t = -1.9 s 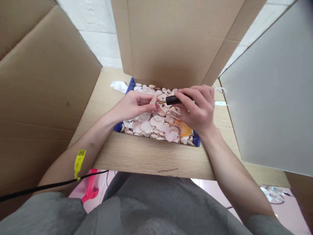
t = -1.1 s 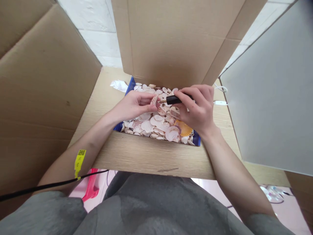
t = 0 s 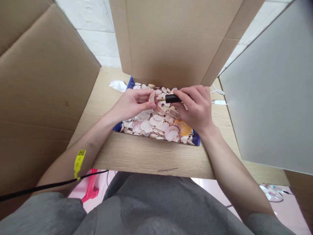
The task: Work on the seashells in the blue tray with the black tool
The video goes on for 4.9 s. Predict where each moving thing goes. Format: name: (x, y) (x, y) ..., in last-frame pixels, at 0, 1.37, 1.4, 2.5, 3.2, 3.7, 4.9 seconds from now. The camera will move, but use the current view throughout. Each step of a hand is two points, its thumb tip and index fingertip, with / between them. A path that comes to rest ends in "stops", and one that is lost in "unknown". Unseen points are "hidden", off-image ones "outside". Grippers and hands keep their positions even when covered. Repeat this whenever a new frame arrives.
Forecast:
pink speckled scallop shell: (153, 99) (154, 100) (154, 100) (155, 101) (156, 98) (151, 92) (154, 99)
left hand: (158, 107)/(160, 102) (158, 110)/(163, 102) (158, 110)/(163, 103) (159, 111)/(163, 99) (160, 107)/(164, 94) (156, 98)/(156, 90) (158, 105)/(161, 98)
right hand: (174, 102)/(173, 93) (176, 102)/(170, 93) (176, 102)/(170, 93) (171, 107)/(168, 96) (167, 108)/(169, 97) (171, 104)/(173, 94) (175, 101)/(173, 92)

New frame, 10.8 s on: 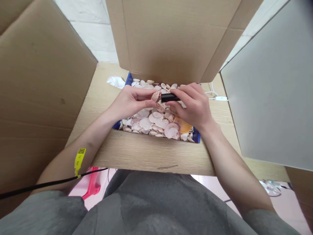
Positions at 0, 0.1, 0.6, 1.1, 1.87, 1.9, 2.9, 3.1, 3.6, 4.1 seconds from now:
black pen-shaped rotary tool: (169, 97) (171, 96) (175, 92) (174, 92) (174, 92) (174, 93) (171, 93) (170, 94) (171, 95) (172, 96)
pink speckled scallop shell: (156, 97) (155, 96) (150, 90) (151, 91) (152, 92) (152, 92) (152, 93) (154, 93) stops
left hand: (158, 105)/(161, 92) (158, 103)/(161, 91) (155, 94)/(156, 90) (156, 95)/(157, 90) (156, 94)/(159, 92) (157, 95)/(160, 92) (157, 95)/(162, 94) (157, 96)/(161, 97) (158, 101)/(164, 94) (159, 99)/(163, 98)
right hand: (169, 103)/(169, 93) (170, 102)/(171, 91) (173, 97)/(176, 89) (171, 98)/(174, 89) (174, 97)/(173, 87) (174, 97)/(173, 87) (171, 99)/(171, 87) (170, 100)/(169, 89) (172, 101)/(172, 89) (175, 102)/(172, 89)

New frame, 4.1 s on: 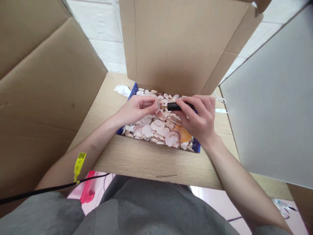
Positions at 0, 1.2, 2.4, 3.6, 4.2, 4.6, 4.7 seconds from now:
black pen-shaped rotary tool: (175, 106) (175, 109) (172, 112) (181, 104) stops
pink speckled scallop shell: (158, 104) (159, 110) (158, 110) (150, 100) (152, 100) (154, 103) (154, 104)
left hand: (162, 109)/(166, 108) (163, 115)/(166, 114) (162, 117)/(165, 112) (155, 100)/(153, 94) (151, 102)/(155, 100) (152, 105)/(156, 102) (152, 102)/(155, 101)
right hand: (177, 111)/(175, 101) (177, 113)/(175, 103) (171, 117)/(173, 109) (179, 107)/(181, 101) (178, 107)/(180, 102) stops

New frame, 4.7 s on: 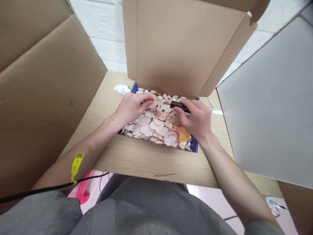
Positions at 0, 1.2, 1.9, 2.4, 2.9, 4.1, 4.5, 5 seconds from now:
small white and pink shell: hidden hidden hidden hidden (155, 118) (153, 102) stops
left hand: (151, 102)/(154, 101) (138, 104)/(145, 108) (132, 93)/(128, 110) (159, 115)/(150, 121) (160, 123)/(160, 121) (154, 99)/(155, 97) (154, 98)/(156, 104) (155, 100)/(155, 106)

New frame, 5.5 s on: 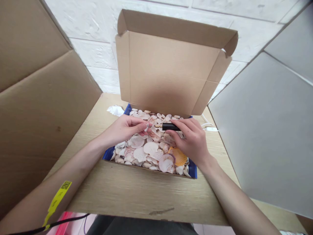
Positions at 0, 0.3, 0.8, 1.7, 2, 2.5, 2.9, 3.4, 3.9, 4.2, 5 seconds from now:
left hand: (150, 126)/(151, 130) (149, 128)/(153, 126) (150, 126)/(153, 127) (149, 124)/(152, 125) (149, 123)/(152, 124) (149, 127)/(153, 126) (152, 133)/(154, 133) (152, 132)/(155, 128) (151, 129)/(154, 128) (152, 134)/(155, 134) (152, 131)/(153, 130)

